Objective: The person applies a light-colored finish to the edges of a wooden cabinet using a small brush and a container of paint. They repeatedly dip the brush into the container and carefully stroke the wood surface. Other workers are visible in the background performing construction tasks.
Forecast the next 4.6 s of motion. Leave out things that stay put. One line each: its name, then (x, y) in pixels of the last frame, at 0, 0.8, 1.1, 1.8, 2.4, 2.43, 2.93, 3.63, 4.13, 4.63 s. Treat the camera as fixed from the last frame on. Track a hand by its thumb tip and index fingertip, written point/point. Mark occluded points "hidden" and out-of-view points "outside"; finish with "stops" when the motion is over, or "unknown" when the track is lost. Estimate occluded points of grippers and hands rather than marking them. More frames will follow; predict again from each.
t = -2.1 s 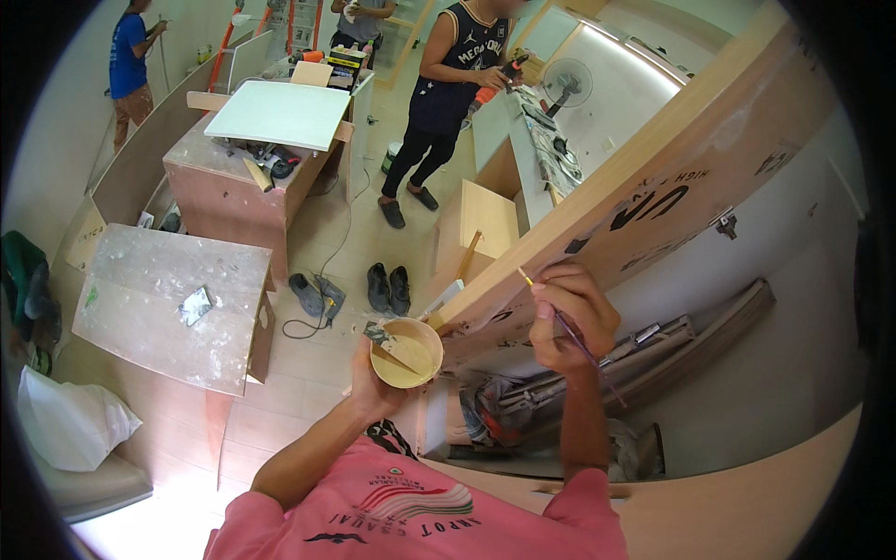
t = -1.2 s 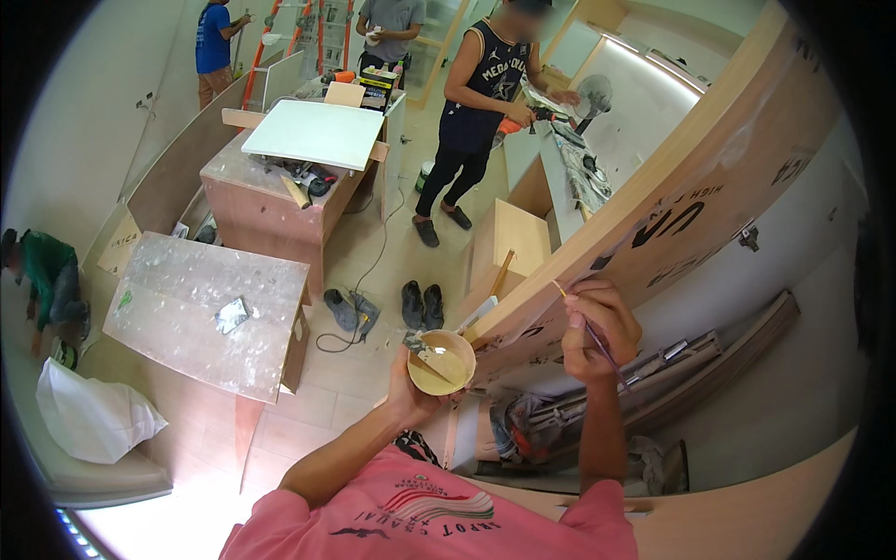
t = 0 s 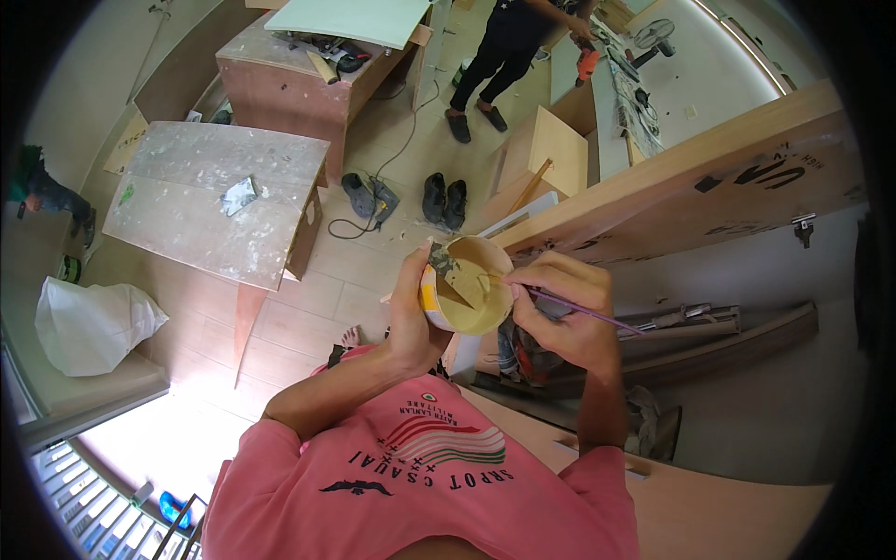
paper cup of cream paint with putty knife: (468, 286) (479, 281) (465, 276) (379, 235) (277, 260) (275, 258) (265, 253) (413, 247) (437, 263) (451, 244)
thin purple-handled paintbrush: (566, 302) (576, 295) (567, 281) hidden hidden hidden (285, 219) (516, 276) (688, 328) (661, 275)
left hand: (421, 245)/(473, 244) (433, 239)/(485, 239) (426, 238)/(474, 238) (327, 219)/(372, 209) (228, 268)/(263, 243) (227, 266)/(260, 242) (218, 268)/(252, 238) (369, 233)/(423, 228) (401, 235)/(463, 229) (412, 214)/(470, 212)
right hand: (518, 292)/(513, 279) (527, 284)/(523, 273) (518, 273)/(517, 264) (417, 220)/(416, 214) (297, 234)/(296, 231) (293, 233)/(291, 231) (278, 223)/(269, 220) (569, 293)/(576, 278) (675, 312)/(686, 307) (642, 237)/(644, 227)

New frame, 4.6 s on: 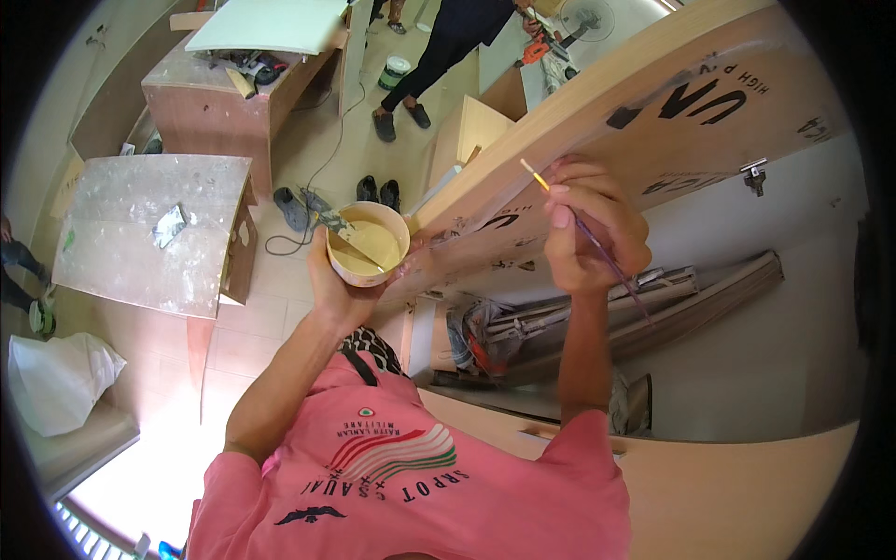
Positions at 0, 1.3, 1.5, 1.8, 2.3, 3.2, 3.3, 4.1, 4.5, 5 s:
thin purple-handled paintbrush: (591, 239) (589, 232) (585, 236) (585, 239) (573, 244) (559, 248) (560, 247) (555, 251) (550, 252) (543, 255)
right hand: (562, 201)/(561, 187) (560, 197)/(559, 182) (555, 199)/(554, 184) (553, 203)/(549, 186) (549, 208)/(542, 189) (540, 215)/(529, 197) (541, 214)/(530, 197) (536, 216)/(524, 201) (533, 217)/(520, 204) (529, 218)/(516, 207)

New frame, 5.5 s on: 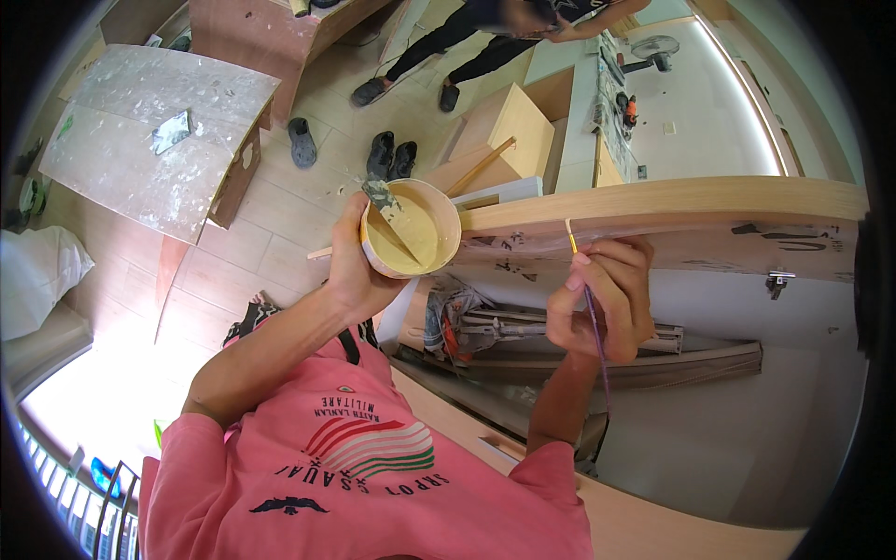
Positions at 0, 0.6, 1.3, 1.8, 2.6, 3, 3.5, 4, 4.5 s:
paper cup of cream paint with putty knife: (410, 228) (409, 229) (408, 230) (408, 229) (406, 226) (422, 220) (301, 204) (253, 247) (394, 234)
thin purple-handled paintbrush: (594, 316) (597, 321) (629, 322) (634, 321) (609, 319) (596, 321) (616, 324) (637, 326) (661, 329)
left hand: (363, 189)/(423, 191) (360, 188)/(420, 193) (360, 191)/(421, 195) (358, 190)/(419, 194) (361, 187)/(419, 193) (378, 187)/(427, 194) (261, 203)/(302, 179) (207, 222)/(270, 197) (349, 191)/(424, 193)
right hand: (584, 270)/(583, 256) (591, 277)/(591, 261) (619, 275)/(628, 259) (623, 275)/(631, 261) (608, 277)/(608, 262) (581, 314)/(588, 297) (341, 240)/(333, 231) (347, 325)/(344, 317) (654, 309)/(671, 288)

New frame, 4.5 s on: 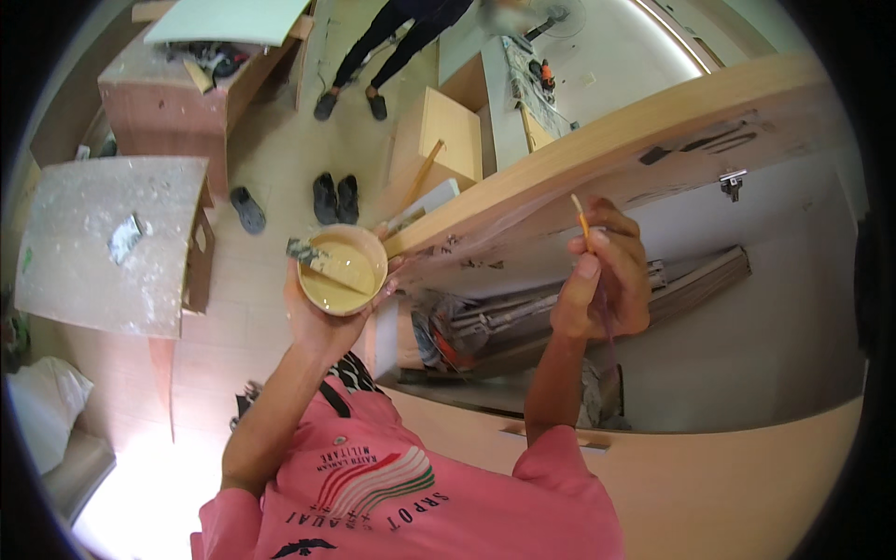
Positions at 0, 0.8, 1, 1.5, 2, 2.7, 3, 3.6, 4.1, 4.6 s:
paper cup of cream paint with putty knife: (342, 270) (354, 266) stops
thin purple-handled paintbrush: (599, 273) (559, 269) (558, 269) (538, 280) (530, 287) (526, 286) (523, 285) (514, 288) stops
left hand: (290, 246)/(356, 224) (296, 250)/(352, 229) (294, 251)/(351, 229) (300, 250)/(351, 228) (310, 250)/(347, 233) (312, 248)/(348, 231) (313, 248)/(350, 229) (299, 245)/(356, 227) (303, 249)/(352, 229) (306, 249)/(350, 229)
right hand: (587, 257)/(595, 231) (549, 235)/(545, 218) (548, 232)/(545, 213) (524, 238)/(511, 225) (521, 245)/(512, 234) (516, 245)/(504, 234) (511, 248)/(499, 238) (501, 249)/(492, 238) (501, 249)/(493, 238) (496, 250)/(483, 239)

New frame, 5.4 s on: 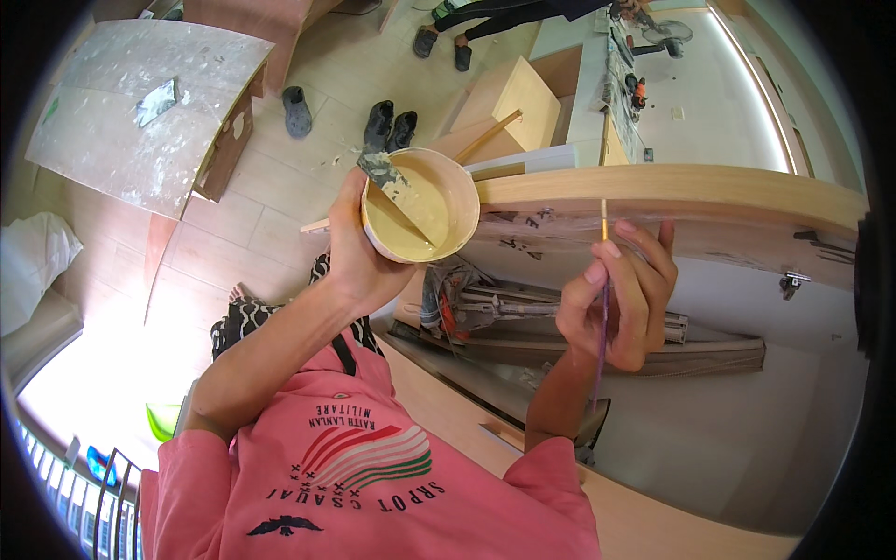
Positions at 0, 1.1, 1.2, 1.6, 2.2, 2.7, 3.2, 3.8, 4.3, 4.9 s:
thin purple-handled paintbrush: (605, 307) (610, 304) (607, 304) (607, 304) (603, 305) (600, 305) (597, 304) (591, 307) (577, 307) (615, 314)
right hand: (608, 256)/(607, 241) (614, 257)/(613, 241) (612, 258)/(612, 241) (612, 257)/(611, 239) (614, 259)/(611, 235) (610, 256)/(606, 235) (595, 255)/(591, 237) (588, 259)/(583, 240) (579, 254)/(569, 235) (613, 267)/(617, 252)

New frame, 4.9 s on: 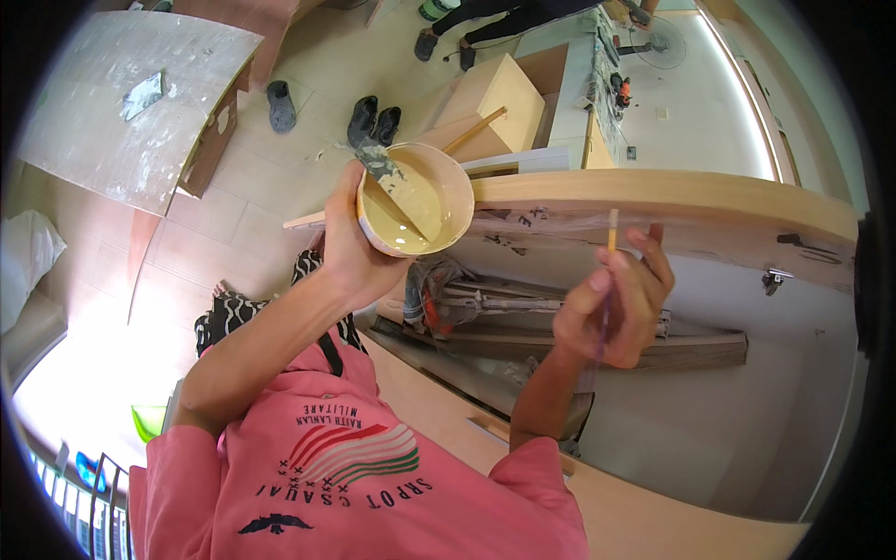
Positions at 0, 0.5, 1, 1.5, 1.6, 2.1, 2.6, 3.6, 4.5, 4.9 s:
paper cup of cream paint with putty knife: (414, 200) (410, 199) (409, 199) (407, 198) (407, 197) (408, 198) (411, 198) (412, 197) (420, 197) (181, 200)
thin purple-handled paintbrush: (606, 308) (669, 306) (668, 311) (677, 310) (680, 305) (662, 306) (625, 301) (591, 304) (544, 304) hidden
left hand: (364, 158)/(413, 158) (348, 153)/(422, 156) (346, 155)/(420, 158) (345, 156)/(421, 158) (346, 155)/(422, 157) (344, 154)/(422, 160) (348, 154)/(422, 158) (348, 154)/(419, 157) (332, 150)/(387, 155) (142, 218)/(175, 174)
right hand: (604, 263)/(609, 249) (671, 264)/(685, 249) (672, 271)/(685, 255) (681, 266)/(699, 250) (685, 263)/(700, 245) (667, 254)/(679, 241) (635, 253)/(640, 234) (599, 255)/(597, 238) (466, 241)/(452, 226) (263, 216)/(247, 209)

